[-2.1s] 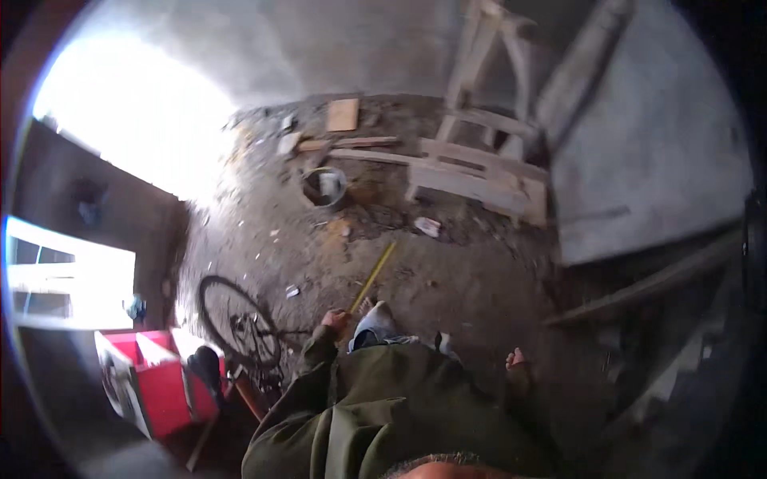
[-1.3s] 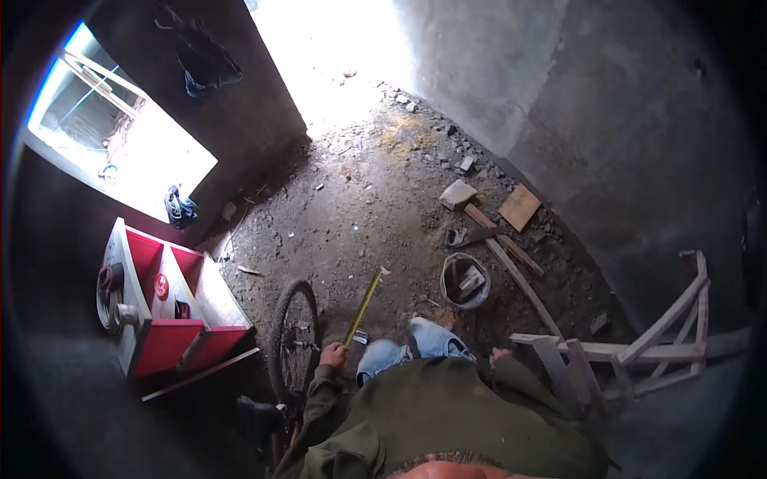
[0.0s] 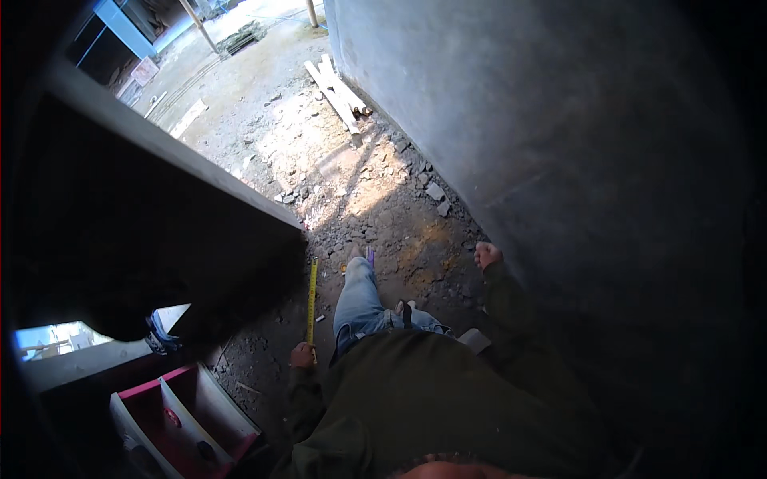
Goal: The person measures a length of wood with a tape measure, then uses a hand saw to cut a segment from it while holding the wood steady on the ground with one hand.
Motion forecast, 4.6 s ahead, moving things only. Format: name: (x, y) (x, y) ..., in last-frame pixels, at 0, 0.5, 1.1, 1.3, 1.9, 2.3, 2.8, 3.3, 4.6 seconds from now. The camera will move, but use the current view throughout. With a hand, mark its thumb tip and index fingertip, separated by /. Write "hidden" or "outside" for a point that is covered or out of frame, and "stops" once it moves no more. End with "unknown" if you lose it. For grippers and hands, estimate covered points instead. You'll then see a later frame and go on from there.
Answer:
yellow tape measure: (312, 315) (288, 157) (288, 117) (305, 122) (305, 128) (307, 124) (299, 125) (307, 134) (283, 134)
wide pale wooden plank: (332, 99) (332, 99) (332, 99) (332, 99) (332, 99) (332, 99) (331, 101) (324, 77) (313, 73)
left hand: (309, 346)/(312, 347) (280, 188)/(284, 193) (294, 124)/(298, 126) (311, 127)/(315, 128) (312, 130)/(316, 130) (313, 127)/(317, 128) (308, 127)/(312, 128) (313, 137)/(317, 138) (290, 137)/(295, 138)
right hand: (476, 243)/(475, 249) (437, 219)/(435, 221) (360, 109)/(365, 110) (349, 119)/(356, 120) (358, 130)/(362, 129) (372, 117)/(375, 108) (344, 126)/(353, 119) (336, 87)/(331, 92) (318, 82)/(318, 89)

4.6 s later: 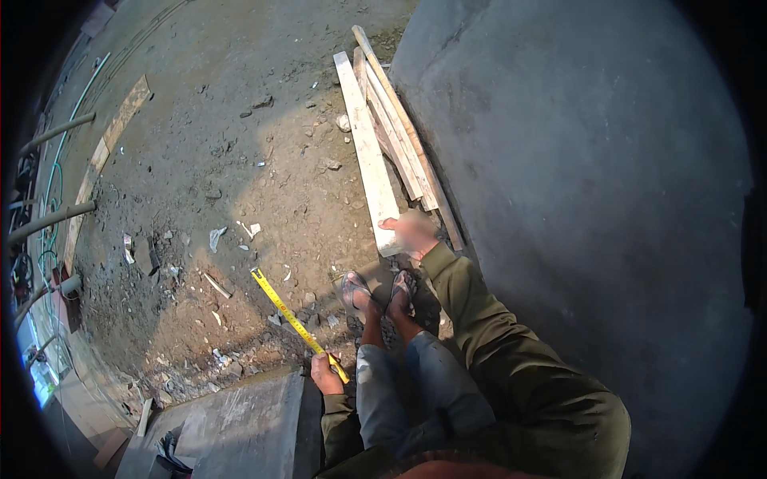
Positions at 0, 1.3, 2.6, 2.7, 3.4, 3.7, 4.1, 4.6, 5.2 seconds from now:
yellow tape measure: (301, 329) (293, 329) (433, 416) (435, 418) (451, 394) (459, 357) (452, 338) (452, 353) (454, 357)
wide pale wooden plank: (367, 150) (460, 312) (473, 452) (473, 453) (442, 417) (431, 398) (429, 390) (431, 386) (441, 393)
left hand: (321, 354)/(329, 354) (304, 369)/(312, 371) (409, 434)/(402, 434) (410, 436)/(402, 437) (439, 410)/(431, 405) (444, 367)/(442, 367) (435, 351)/(432, 349) (437, 366)/(437, 362) (435, 366)/(435, 364)
right hand: (385, 221)/(377, 222) (496, 420)/(508, 399) outside outside (459, 468)/(462, 465) (459, 453)/(463, 452) (462, 438)/(470, 437) (452, 428)/(459, 422) (457, 426)/(467, 422)

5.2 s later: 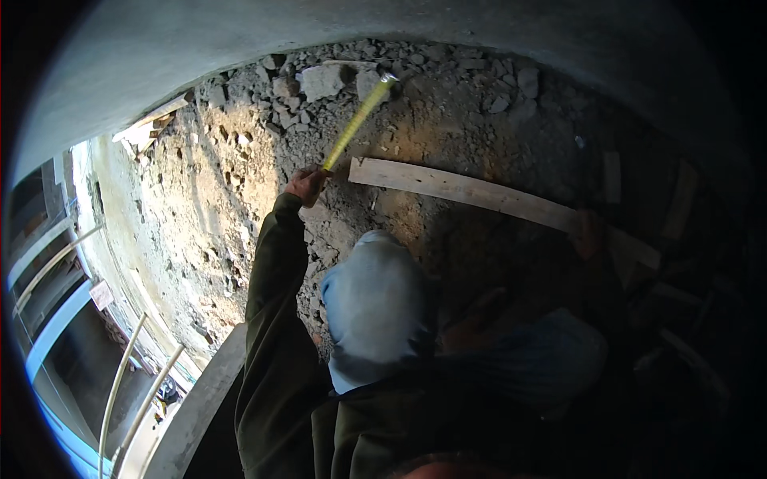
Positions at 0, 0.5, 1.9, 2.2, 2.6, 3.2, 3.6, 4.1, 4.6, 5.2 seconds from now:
yellow tape measure: (348, 135) (407, 158) (459, 179) (453, 179) (445, 181) (441, 180) (440, 182) (444, 183) (442, 183) (455, 189)
wide pale wooden plank: (497, 198) (513, 204) stops
left hand: (323, 179)/(332, 174) (350, 173)/(355, 171) (345, 170)/(353, 166) (351, 170)/(351, 172) (347, 170)/(347, 172) (352, 167)/(352, 171) (352, 166)/(353, 170) (356, 166)/(356, 168) (352, 167)/(350, 169) (342, 168)/(340, 171)
right hand: (573, 234)/(580, 211) (524, 192)/(524, 195) (597, 208)/(597, 203) (592, 213)/(591, 206) (569, 216)/(576, 205) (561, 222)/(569, 208) (562, 224)/(570, 209) (569, 221)/(574, 213) (575, 217)/(574, 213) (565, 218)/(559, 218)

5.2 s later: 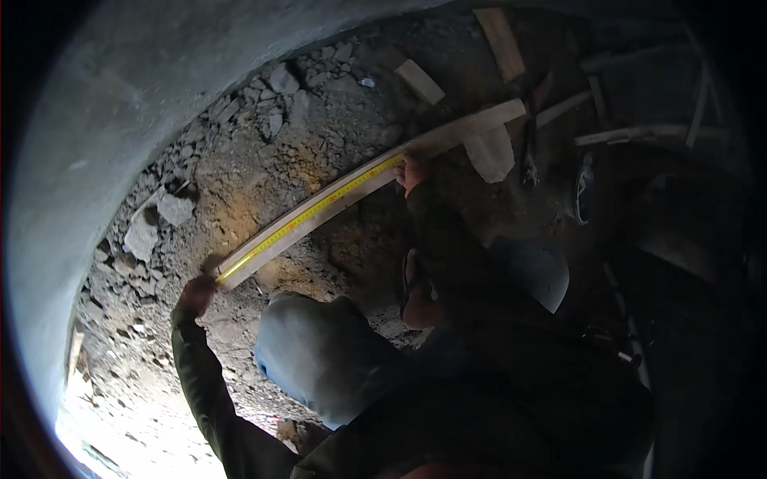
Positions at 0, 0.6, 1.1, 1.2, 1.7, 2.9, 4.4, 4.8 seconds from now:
right hand: (406, 150)/(401, 154) (391, 157)/(391, 162) (397, 163)/(394, 165) (399, 162)/(392, 164) (395, 156)/(391, 159) (400, 166)/(397, 167) stops

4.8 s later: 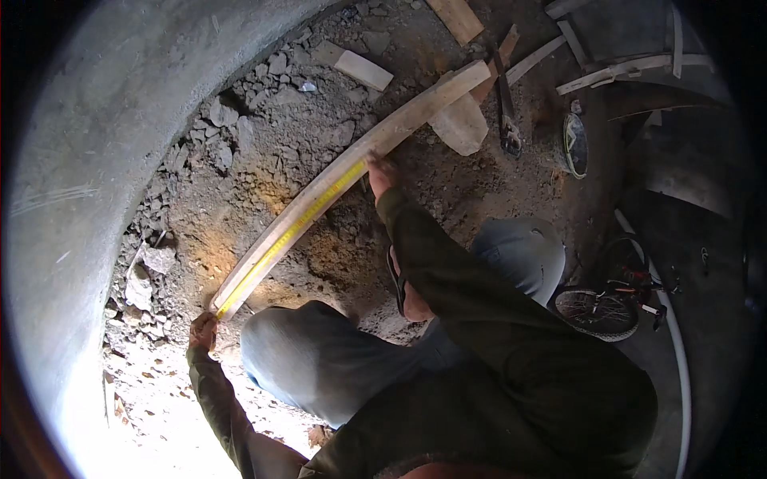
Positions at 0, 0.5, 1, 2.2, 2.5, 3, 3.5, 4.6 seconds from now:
yellow tape measure: (283, 241) (284, 233) (291, 242) (192, 252) (212, 239) (237, 191) (252, 167) (367, 293)
left hand: (214, 318)/(215, 319) (215, 317)/(217, 320) (218, 317)/(220, 319) (207, 349)/(210, 346) (194, 326)/(198, 324) (196, 277)/(196, 275) (201, 253)/(206, 257) (363, 281)/(355, 278)
right hand: (369, 156)/(367, 159) (366, 150)/(365, 151) (375, 164)/(376, 161) (385, 149)/(375, 159) (368, 147)/(365, 151) (429, 84)/(429, 81) (482, 120)/(488, 108) (480, 144)/(494, 124)

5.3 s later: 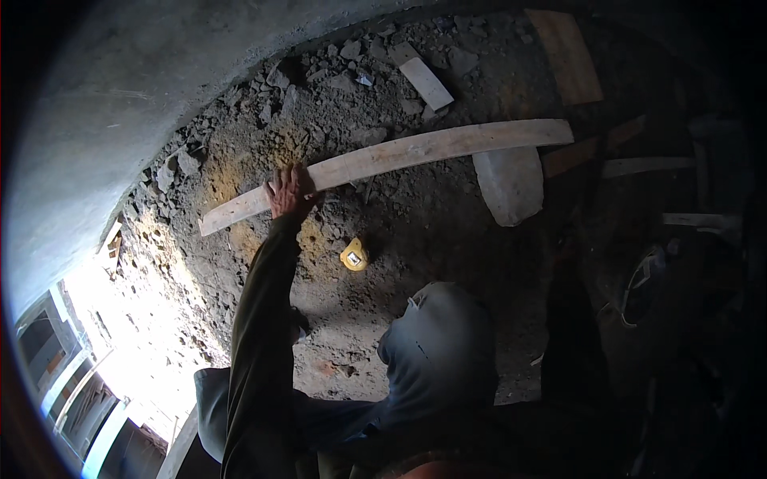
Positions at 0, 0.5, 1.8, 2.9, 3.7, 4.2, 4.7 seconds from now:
wide pale wooden plank: (383, 157) (435, 169) (455, 175) (454, 182) (450, 161) (456, 167) (455, 167)
hand saw with dark handle: (587, 198) (627, 218) (495, 213) (493, 203) (501, 217) (500, 210) (494, 213)
left hand: (321, 194)/(297, 159) (372, 201)/(360, 175) (405, 204)/(395, 167) (408, 193)/(405, 169) (415, 196)/(405, 159) stops
right hand: (557, 242)/(568, 229) (604, 255)/(610, 253) (484, 278)/(498, 266) (491, 276)/(511, 253) (487, 269)/(499, 249) (488, 273)/(504, 251) (484, 278)/(501, 258)

